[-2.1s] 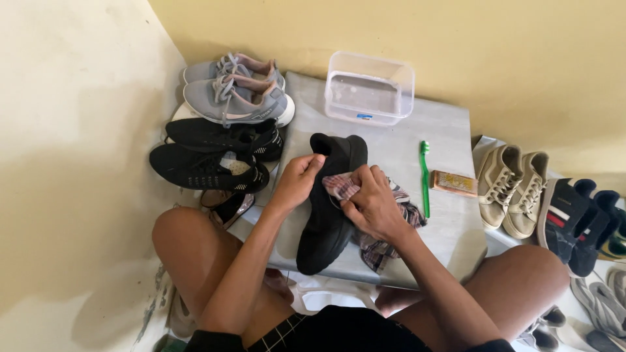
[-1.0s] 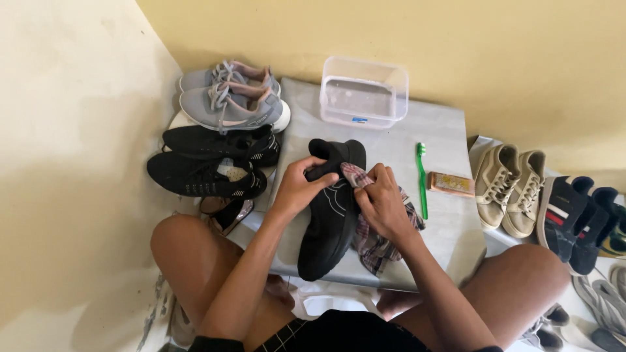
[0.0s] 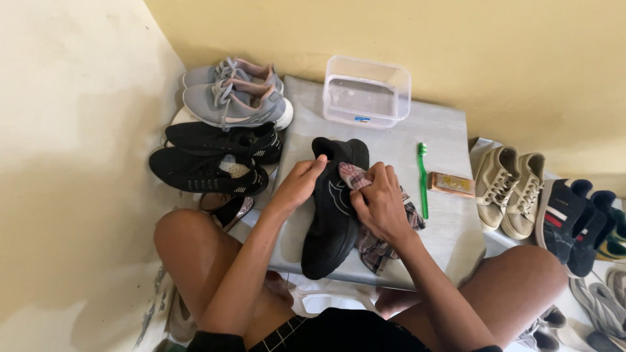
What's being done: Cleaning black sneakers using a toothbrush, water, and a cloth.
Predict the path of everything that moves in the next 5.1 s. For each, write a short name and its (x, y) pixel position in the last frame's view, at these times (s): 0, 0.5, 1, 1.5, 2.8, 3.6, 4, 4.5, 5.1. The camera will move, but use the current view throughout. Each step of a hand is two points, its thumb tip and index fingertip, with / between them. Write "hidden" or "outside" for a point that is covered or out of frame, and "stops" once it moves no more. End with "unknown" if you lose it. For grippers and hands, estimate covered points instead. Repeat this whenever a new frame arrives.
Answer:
left hand: (319, 158)/(325, 179) (322, 159)/(323, 181) (302, 133)/(337, 162) (329, 165)/(334, 165) (330, 163)/(336, 163) (329, 164)/(336, 169) (329, 166)/(337, 168) (330, 166)/(337, 167) (320, 152)/(330, 169)
right hand: (351, 191)/(368, 205) (343, 199)/(363, 206) (337, 212)/(356, 217) (342, 226)/(361, 230) (361, 241)/(375, 243) (358, 224)/(363, 236) (367, 192)/(381, 200) (359, 227)/(370, 235) (348, 222)/(362, 227)

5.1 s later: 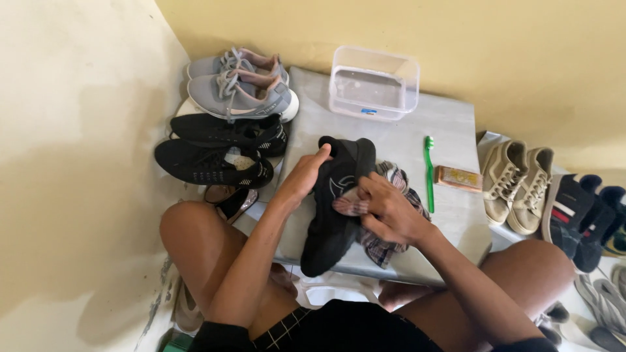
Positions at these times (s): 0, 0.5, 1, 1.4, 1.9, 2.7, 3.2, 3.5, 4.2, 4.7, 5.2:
black sneaker with white logo: (335, 203) (333, 205) (339, 208) (334, 207) (333, 207) (330, 202) (329, 193) (327, 187) (330, 188) (351, 190) (370, 192)
plaid cloth: (387, 213) (376, 206) (371, 211) (375, 213) (382, 207) (379, 202) (379, 213) (383, 213) (400, 198) (394, 225) (394, 225)
left hand: (328, 144)/(337, 161) (330, 163)/(334, 165) (331, 166)/(339, 173) (330, 164)/(335, 181) (327, 163)/(335, 175) (327, 159)/(334, 166) (320, 151)/(328, 160) (316, 147)/(326, 156) (327, 140)/(310, 124) (324, 136)/(333, 132) (342, 184)/(321, 181)
right hand: (355, 214)/(369, 220) (351, 235)/(361, 236) (361, 220)/(374, 228) (360, 233)/(372, 235) (354, 225)/(379, 234) (330, 228)/(362, 237) (394, 206)/(394, 222) (404, 192)/(404, 214) (347, 232)/(374, 231) (383, 201)/(378, 200) (415, 177)/(406, 185)

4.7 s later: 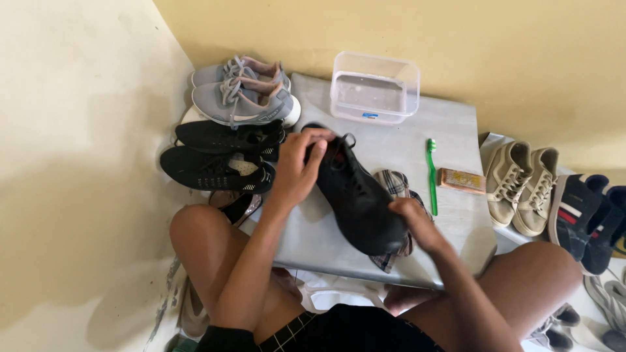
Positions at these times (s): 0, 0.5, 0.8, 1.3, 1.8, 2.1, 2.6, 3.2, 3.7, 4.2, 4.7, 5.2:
black sneaker with white logo: (354, 194) (373, 195) (356, 178) (353, 167) (349, 170) (350, 168) (347, 165) (348, 170) (349, 169) (349, 170) (355, 166) (365, 175)
plaid cloth: (397, 213) (397, 213) (389, 220) (419, 192) (413, 200) (407, 208) (408, 207) (421, 207) (424, 211) (418, 213) (421, 211) (460, 225)
left hand: (325, 140)/(334, 137) (344, 188)/(324, 185) (344, 173)/(321, 171) (336, 170)/(322, 163) (319, 157)/(320, 166) (321, 156)/(323, 161) (316, 155)/(321, 146) (326, 165)/(330, 151) (328, 166)/(330, 154) (327, 167)/(330, 153) (327, 164)/(329, 151) (325, 209)/(322, 187)
right hand: (386, 203)/(381, 203) (418, 180)/(409, 188) (415, 167)/(397, 179) (400, 196)/(395, 189) (367, 178)/(372, 175) (328, 204)/(326, 189) (328, 198)/(323, 176) (361, 168)/(365, 186) (360, 167)/(368, 177) (360, 168)/(367, 177) (333, 209)/(327, 198) (374, 189)/(368, 180)

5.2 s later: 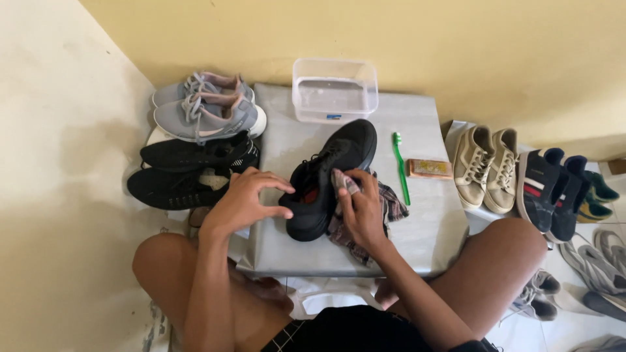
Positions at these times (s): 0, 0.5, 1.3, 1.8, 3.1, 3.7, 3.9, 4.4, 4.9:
black sneaker with white logo: (331, 178) (333, 180) (331, 179) (332, 179) (331, 184) (295, 206) stops
left hand: (295, 216)/(291, 195) (319, 203)/(312, 189) (315, 187)/(312, 182) (318, 196)/(316, 186) (321, 190)/(303, 180) (285, 207)/(279, 204) (287, 212)/(280, 210) stops
right hand: (342, 190)/(337, 182) (357, 182)/(358, 201) (373, 189)/(369, 190) (319, 240)/(355, 187) (361, 188)/(361, 186) (366, 178)/(360, 173) (342, 184)/(347, 185) (350, 178)/(359, 184) (361, 162)/(360, 163)

